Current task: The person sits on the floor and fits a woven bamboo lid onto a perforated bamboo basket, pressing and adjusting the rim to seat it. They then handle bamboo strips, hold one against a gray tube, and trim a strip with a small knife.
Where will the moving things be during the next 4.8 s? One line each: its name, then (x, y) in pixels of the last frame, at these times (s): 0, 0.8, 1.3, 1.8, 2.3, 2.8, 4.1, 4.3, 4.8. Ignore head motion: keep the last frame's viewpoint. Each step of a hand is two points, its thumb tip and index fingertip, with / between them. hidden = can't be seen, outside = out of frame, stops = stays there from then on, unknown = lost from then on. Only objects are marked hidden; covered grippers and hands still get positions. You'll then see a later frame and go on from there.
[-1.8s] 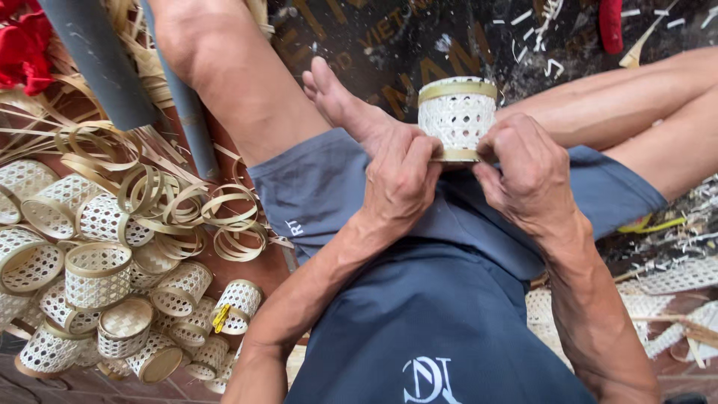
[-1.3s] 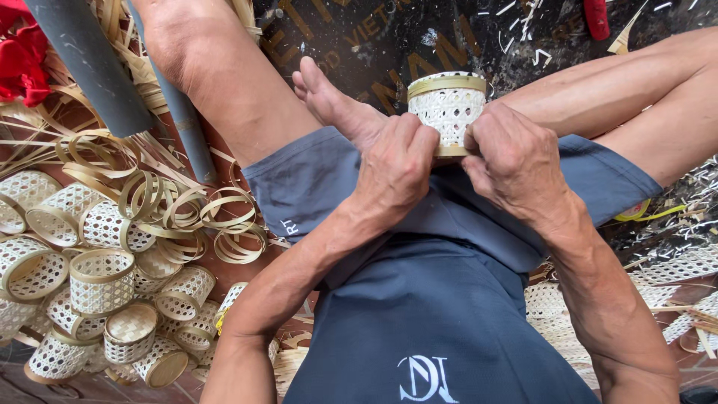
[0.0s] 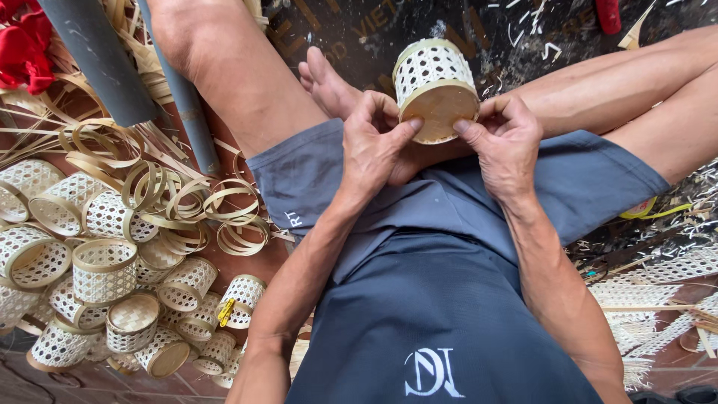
small perforated bamboo basket with woven disc: (435, 92) (430, 82) (431, 94) (415, 84) (411, 60) (411, 47) (411, 47) (411, 47) (417, 45)
thin bamboo strip: hidden hidden hidden hidden outside outside (455, 72) (433, 43) (415, 1)
left hand: (418, 123)/(399, 116) (417, 113)/(392, 84) (417, 104)/(414, 95) (401, 86)/(388, 69) (390, 68)/(384, 35) (383, 57)/(374, 31) (307, 88)/(312, 61) (381, 135)/(389, 121) (409, 114)/(417, 84)
right hand: (456, 122)/(475, 111) (467, 80)/(473, 69) (459, 112)/(466, 94) (456, 92)/(466, 70) (456, 44)/(454, 28) outside (606, 30)/(581, 1) (477, 115)/(468, 98) (446, 106)/(431, 92)

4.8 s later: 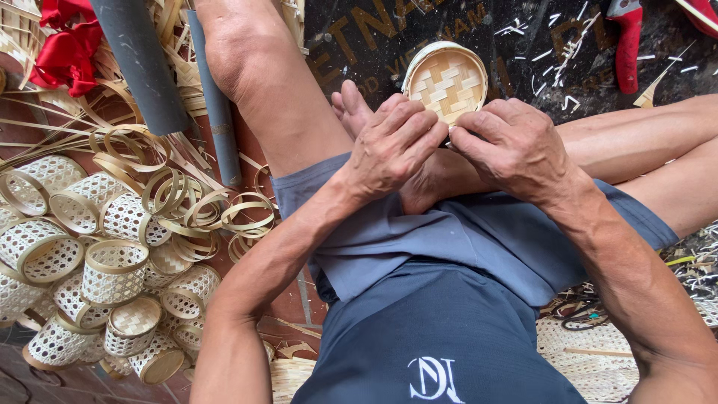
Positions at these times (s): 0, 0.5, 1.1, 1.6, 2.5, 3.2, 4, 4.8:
left hand: (431, 149)/(442, 123) (418, 143)/(428, 117) (420, 148)/(432, 122) (412, 151)/(426, 125) (420, 144)/(429, 124) (418, 140)/(428, 123) (414, 133)/(435, 114) (409, 149)/(433, 115)
right hand: (468, 146)/(456, 132) (453, 121)/(452, 117) (467, 141)/(454, 129) (467, 147)/(451, 130) (464, 142)/(454, 130) (458, 141)/(445, 124) (451, 124)/(450, 121) (447, 119)/(450, 114)

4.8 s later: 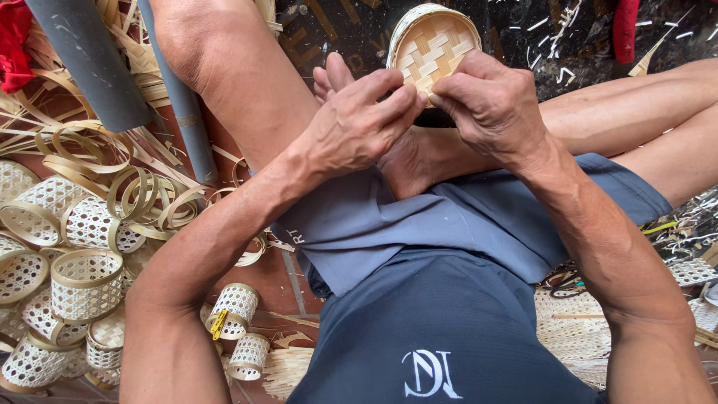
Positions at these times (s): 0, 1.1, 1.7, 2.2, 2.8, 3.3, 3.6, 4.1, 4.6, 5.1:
small perforated bamboo basket with woven disc: (434, 53) (437, 44) (428, 48) (424, 55) (422, 53) (422, 53) (422, 54) stops
thin bamboo strip: (435, 11) (432, 4) (425, 12) (422, 14) (421, 14) (420, 15) (421, 20) (423, 26) stops
left hand: (398, 131)/(423, 94) (401, 115)/(423, 88) (422, 113)/(413, 97) (409, 117)/(411, 93) (412, 113)/(409, 96) (412, 104)/(420, 91) (431, 101)/(427, 98) (433, 103)/(427, 99) (431, 105)/(427, 99) (423, 119)/(427, 103)
right hand: (436, 97)/(440, 91) (438, 94)/(445, 85) (447, 97)/(443, 92) (445, 98)/(441, 95) (442, 97)/(437, 93) (436, 99)/(447, 88) (435, 100)/(456, 88) (450, 98)/(464, 89) (450, 95)/(458, 83) (447, 91)/(453, 82)

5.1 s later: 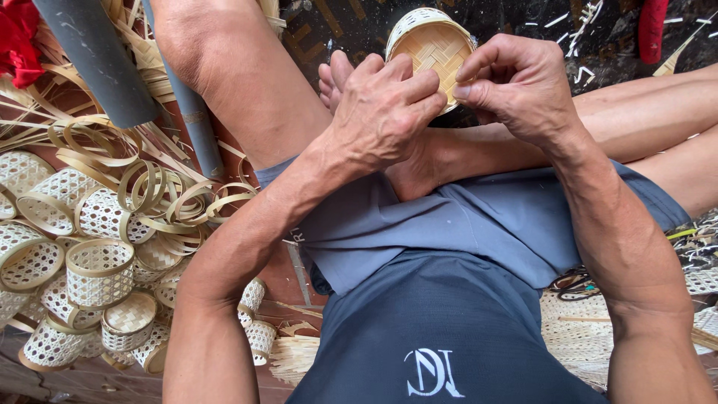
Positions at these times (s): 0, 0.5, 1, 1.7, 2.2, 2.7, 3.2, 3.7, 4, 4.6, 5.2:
small perforated bamboo basket with woven disc: (432, 56) (439, 54) (443, 60) (451, 68) (436, 54) (433, 71) (435, 81) (454, 98) (444, 90) (454, 100) (472, 102)
thin bamboo strip: (434, 22) (441, 21) (442, 30) (438, 36) (435, 40) (435, 23) (437, 25) (460, 50) (447, 65) (456, 78) (480, 70)
left hand: (431, 118)/(436, 101) (432, 113)/(436, 100) (423, 125)/(433, 113) (416, 136)/(425, 119) (438, 120)/(436, 98) (423, 35)/(416, 6) (417, 34)/(412, 32) (428, 75)/(439, 51) (429, 77)/(433, 58) (443, 89)/(441, 73) (461, 83)/(459, 68)
right hand: (458, 89)/(465, 79) (448, 114)/(456, 100) (442, 122)/(450, 113) (451, 127)/(449, 122) (465, 90)/(476, 74) (470, 28)/(466, 21) (458, 27)/(463, 22) (485, 65)/(496, 64) (466, 73)/(478, 69) (479, 80)/(484, 75) (504, 82)/(516, 81)

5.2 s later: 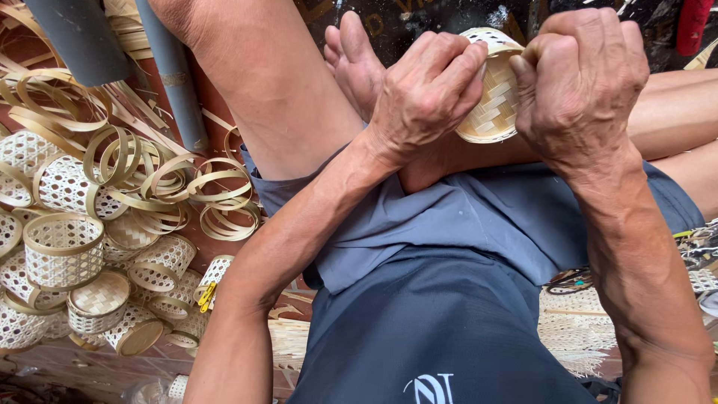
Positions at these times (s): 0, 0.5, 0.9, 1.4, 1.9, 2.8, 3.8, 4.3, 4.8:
small perforated bamboo basket with woven disc: (489, 86) (484, 88) (483, 89) (485, 89) (480, 92) (479, 86) (479, 94) (481, 96) (472, 94)
thin bamboo strip: (501, 52) (494, 56) (494, 55) (496, 55) (503, 61) (488, 49) (508, 65) (508, 66) (495, 60)
left hand: (478, 65)/(480, 47) (469, 67)/(478, 49) (468, 72)/(481, 52) (458, 87)/(489, 49) (442, 92)/(475, 52) (459, 71)/(464, 40) (465, 78)/(498, 49) (463, 77)/(498, 48) (453, 70)/(476, 53)
right hand: (526, 67)/(541, 67) (522, 74)/(526, 73) (520, 71)/(515, 65) (514, 64)/(511, 56) (515, 116)/(522, 101) (515, 56)/(523, 29) (504, 96)/(522, 72) (507, 93)/(513, 80) (507, 89)/(498, 83)

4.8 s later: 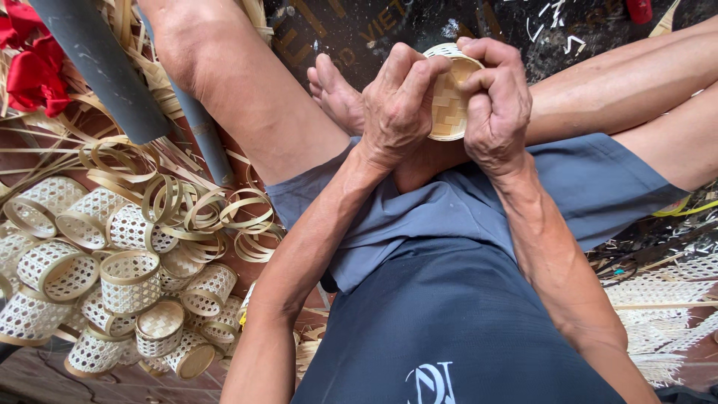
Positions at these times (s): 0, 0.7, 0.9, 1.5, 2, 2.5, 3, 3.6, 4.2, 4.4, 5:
thin bamboo strip: (463, 59) (473, 84) (469, 86) (448, 73) (457, 64) (462, 65) (473, 67) (478, 61) (482, 62) (484, 61) (476, 59)
left hand: (428, 75)/(442, 56) (431, 80)/(448, 61) (435, 76)/(450, 61) (429, 77)/(430, 69) (421, 90)/(431, 64) (428, 91)/(444, 55) (459, 61)/(468, 53) (463, 54)/(474, 47) (469, 51)/(478, 48) (470, 52)/(477, 47) (475, 61)/(477, 47)
right hand: (482, 83)/(472, 79) (494, 85)/(493, 71) (491, 80)/(493, 68) (456, 95)/(468, 89) (462, 77)/(475, 77) (469, 78)/(482, 78) (480, 70)/(480, 68) (469, 80)/(482, 74) (483, 67)/(496, 71) (487, 66)/(501, 55) (483, 67)/(495, 69)

